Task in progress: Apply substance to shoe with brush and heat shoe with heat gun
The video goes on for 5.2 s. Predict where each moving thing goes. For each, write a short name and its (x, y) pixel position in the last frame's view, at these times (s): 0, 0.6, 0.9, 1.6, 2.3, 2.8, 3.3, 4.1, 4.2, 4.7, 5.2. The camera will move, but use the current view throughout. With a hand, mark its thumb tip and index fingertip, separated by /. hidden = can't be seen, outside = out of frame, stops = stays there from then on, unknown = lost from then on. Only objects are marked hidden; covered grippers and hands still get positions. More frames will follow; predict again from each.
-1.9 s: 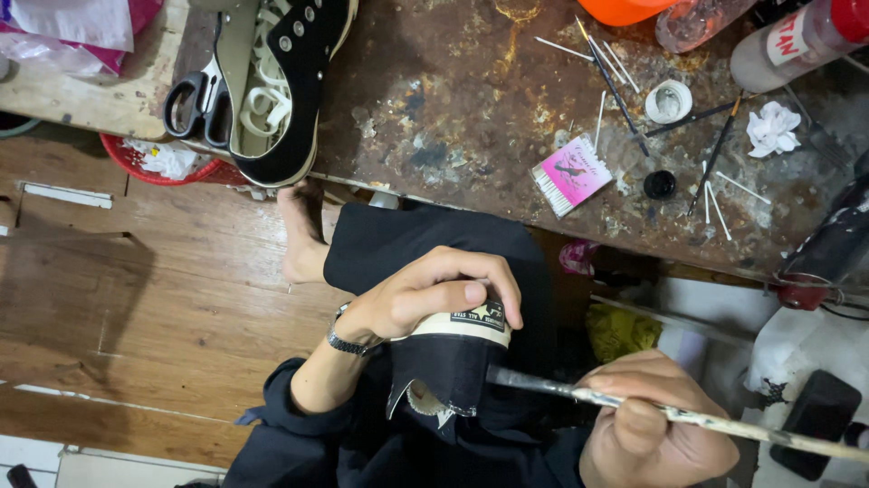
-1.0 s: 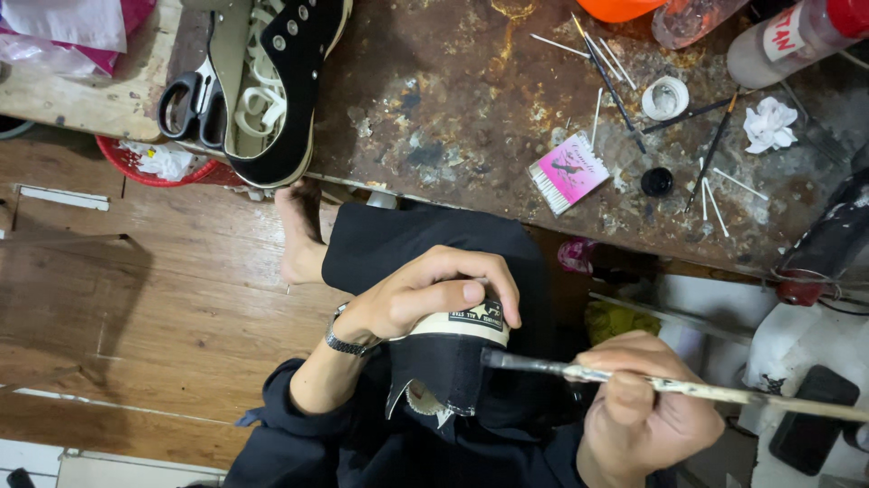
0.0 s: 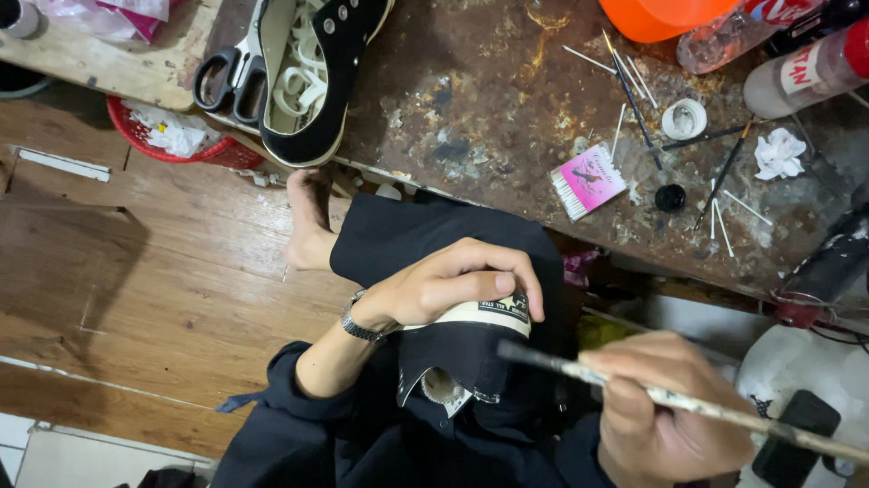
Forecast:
black unlaced canvas sneaker: (459, 350) (454, 352) (450, 355) (447, 355) (448, 356) (448, 359) (444, 358) (443, 357) (441, 358) (442, 357) (465, 359)
flat paintbrush with pale wooden handle: (686, 403) (687, 382) (663, 448) (690, 444) (646, 458) (632, 444) (622, 438) (671, 462) (678, 457) (831, 363) (738, 322)
right hand: (614, 374)/(593, 356) (604, 366)/(584, 351) (592, 428)/(564, 399) (613, 427)/(589, 405) (600, 422)/(563, 403) (573, 417)/(549, 388) (557, 407)/(537, 382) (591, 443)/(563, 413) (598, 441)/(571, 416) (850, 380)/(821, 348) (716, 284)/(718, 276)

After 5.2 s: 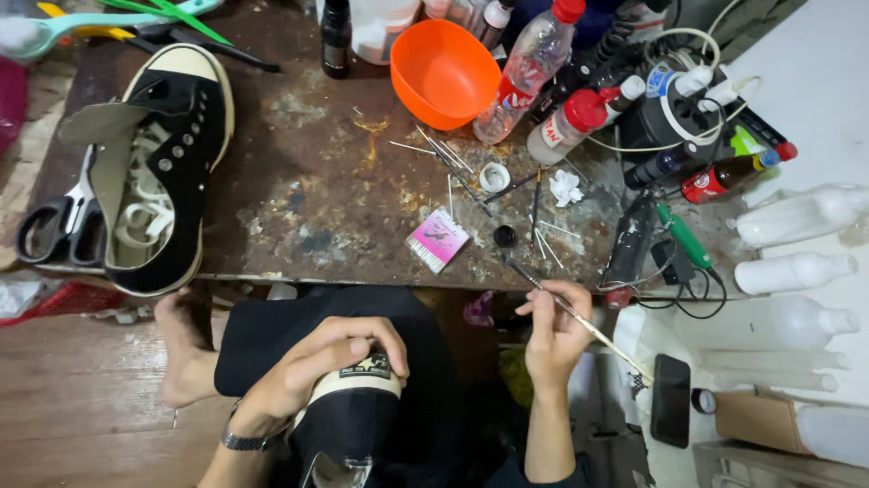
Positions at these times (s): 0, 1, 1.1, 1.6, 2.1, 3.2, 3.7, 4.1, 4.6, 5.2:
black unlaced canvas sneaker: (346, 420) (360, 381) (363, 378) (330, 403) (350, 399) (328, 410) (330, 416) stops
flat paintbrush with pale wooden handle: (577, 317) (452, 185) stops
thin black detail brush with gold ferrule: (535, 207) (541, 195) (538, 200) (581, 190) (585, 256) (574, 243) (446, 312) (448, 326) (445, 329) (443, 332)
left hand: (371, 344)/(400, 375) (379, 326)/(406, 361) (380, 323)/(408, 360) (364, 325)/(393, 356) (378, 324)/(405, 359) (366, 332)/(392, 363) (366, 341)/(407, 330) (366, 340)/(409, 332) stops
right hand: (548, 293)/(548, 287) (536, 190)/(537, 178) (539, 198)/(547, 191) (571, 209)/(564, 197) (564, 242)/(562, 232) (548, 241)/(538, 241) (379, 366)/(376, 390) (372, 384)/(376, 405) (364, 388)/(369, 408) (367, 393)/(373, 411)

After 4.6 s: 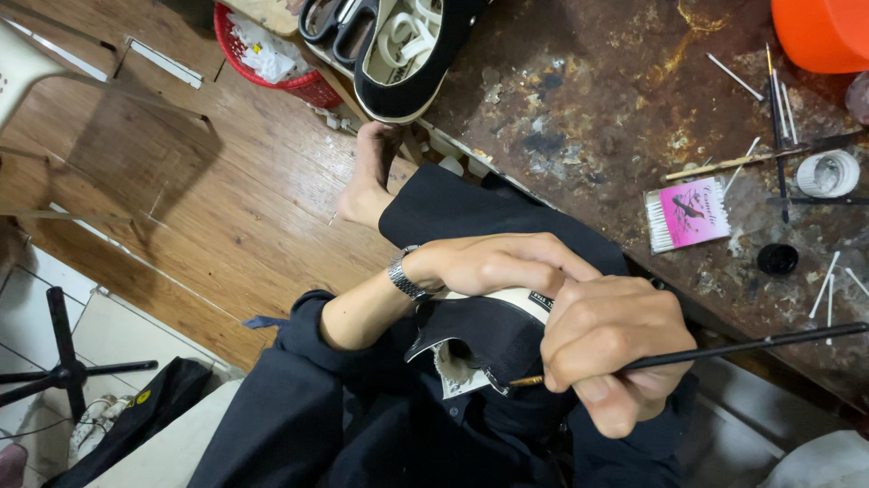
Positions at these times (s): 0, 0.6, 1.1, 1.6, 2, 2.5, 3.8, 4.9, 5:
black unlaced canvas sneaker: (478, 339) (479, 338) (478, 338) (478, 338) (478, 338) (479, 338) (476, 338) (489, 348) (498, 343)
thin black detail brush with gold ferrule: (690, 355) (685, 357) (683, 354) (679, 350) (679, 350) (683, 351) (673, 353) (823, 394) outside
left hand: (562, 294)/(617, 315) (565, 295)/(613, 319) (564, 296)/(616, 317) (564, 295)/(616, 318) (565, 295)/(618, 316) (563, 295)/(614, 314) (562, 295)/(614, 316) (586, 306)/(587, 345) (593, 307)/(591, 347)
right hand: (576, 373)/(553, 383) (581, 384)/(555, 390) (585, 384)/(553, 387) (576, 370)/(553, 384) (578, 370)/(554, 383) (574, 366)/(552, 382) (569, 369)/(546, 386) (813, 413)/(784, 399) outside

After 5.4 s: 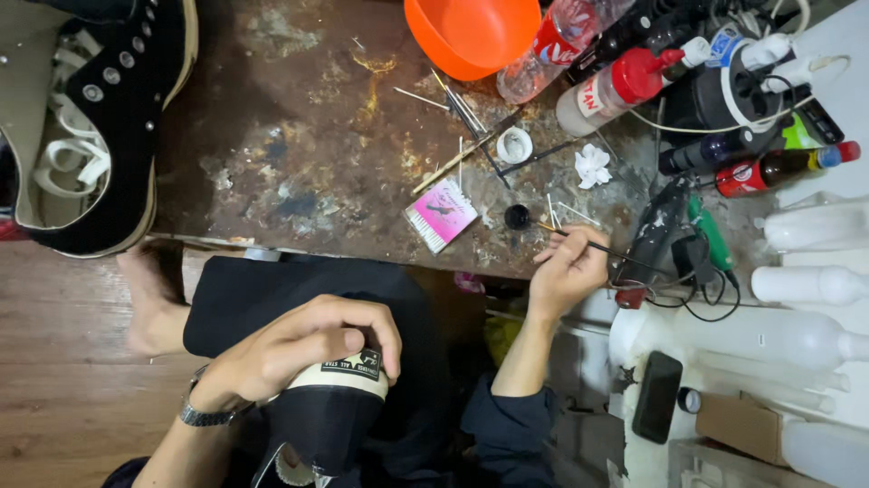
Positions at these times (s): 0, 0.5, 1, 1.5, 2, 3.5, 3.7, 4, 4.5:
black unlaced canvas sneaker: (326, 420) (329, 417) (289, 453) (289, 459) (293, 455) (285, 459) (280, 467) (312, 436) (322, 433)
thin black detail brush with gold ferrule: (604, 249) (592, 240) (528, 331) (360, 407) (353, 409) (399, 372) (629, 275) (598, 244) (590, 236)
left hand: (368, 338)/(393, 377) (372, 337)/(397, 374) (349, 365)/(381, 394) (351, 359)/(330, 375) (355, 356)/(328, 369) (347, 362)/(358, 385) (342, 373)/(375, 399) (370, 353)/(397, 385) (375, 352)/(400, 385)
right hand: (586, 233)/(568, 236) (571, 227)/(557, 225) (529, 341)/(501, 343) outside/(329, 471) outside/(324, 473) (335, 390)/(371, 396) (602, 293)/(569, 297) (589, 228)/(572, 232) (568, 221)/(549, 225)

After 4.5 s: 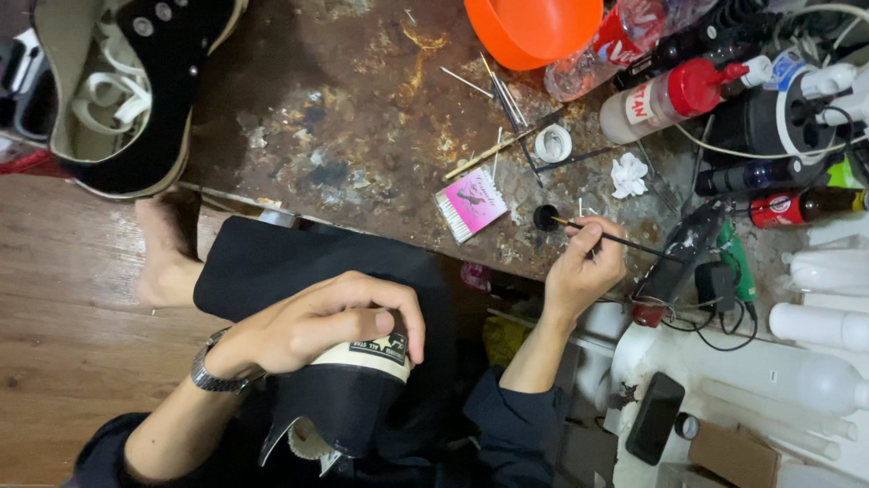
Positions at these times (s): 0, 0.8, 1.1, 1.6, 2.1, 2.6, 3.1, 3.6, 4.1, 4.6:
black unlaced canvas sneaker: (335, 397) (304, 414) (299, 418) stops
thin black detail brush with gold ferrule: (618, 240) (410, 358) (405, 367) (396, 364) (397, 363) (402, 360) (398, 365) (399, 363) (393, 374) (393, 377)
left hand: (399, 323)/(418, 361) (369, 333)/(350, 348) (368, 334)/(345, 345) (369, 332)/(349, 350) (367, 331)/(351, 352) (368, 331)/(353, 349) (369, 330)/(348, 347) (366, 332)/(342, 346) (366, 331)/(338, 342) (367, 332)/(352, 347)
right hand: (597, 222)/(577, 224) (341, 430)/(354, 428) (331, 435)/(345, 431) (324, 434)/(342, 427) (327, 429)/(342, 427) (327, 425)/(346, 423) (325, 438)/(344, 428) (325, 434)/(346, 425) (319, 445)/(342, 436) (316, 446)/(337, 436)

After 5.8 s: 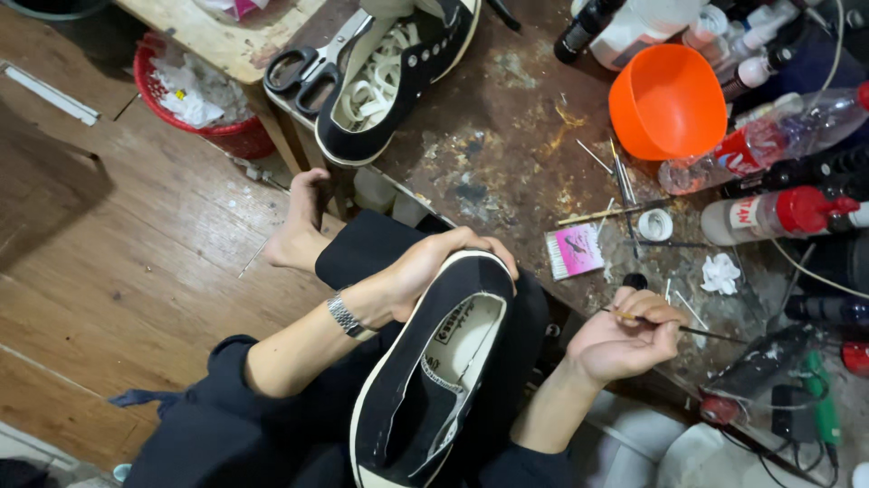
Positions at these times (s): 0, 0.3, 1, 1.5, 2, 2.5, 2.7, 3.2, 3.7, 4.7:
black unlaced canvas sneaker: (429, 373) (433, 369) (440, 329) (416, 342) (367, 381) (367, 388) stops
thin black detail brush with gold ferrule: (675, 327) (723, 356) (707, 329) (690, 310) (652, 310) (607, 313) (606, 310) (603, 309) (598, 305) (596, 305)
left hand: (493, 243)/(524, 264) (498, 243)/(528, 265) (490, 244)/(510, 274) (475, 241)/(496, 268) (456, 280)/(472, 306) (451, 288)/(468, 316) stops
right hand: (676, 325)/(651, 323) (716, 345)/(693, 336) (695, 307)/(678, 306) (691, 306)/(677, 303) (630, 320)/(605, 320) (563, 313)/(543, 320) (563, 310)/(538, 317) (559, 309)/(536, 320) (554, 308)/(531, 317) (549, 307)/(528, 316)

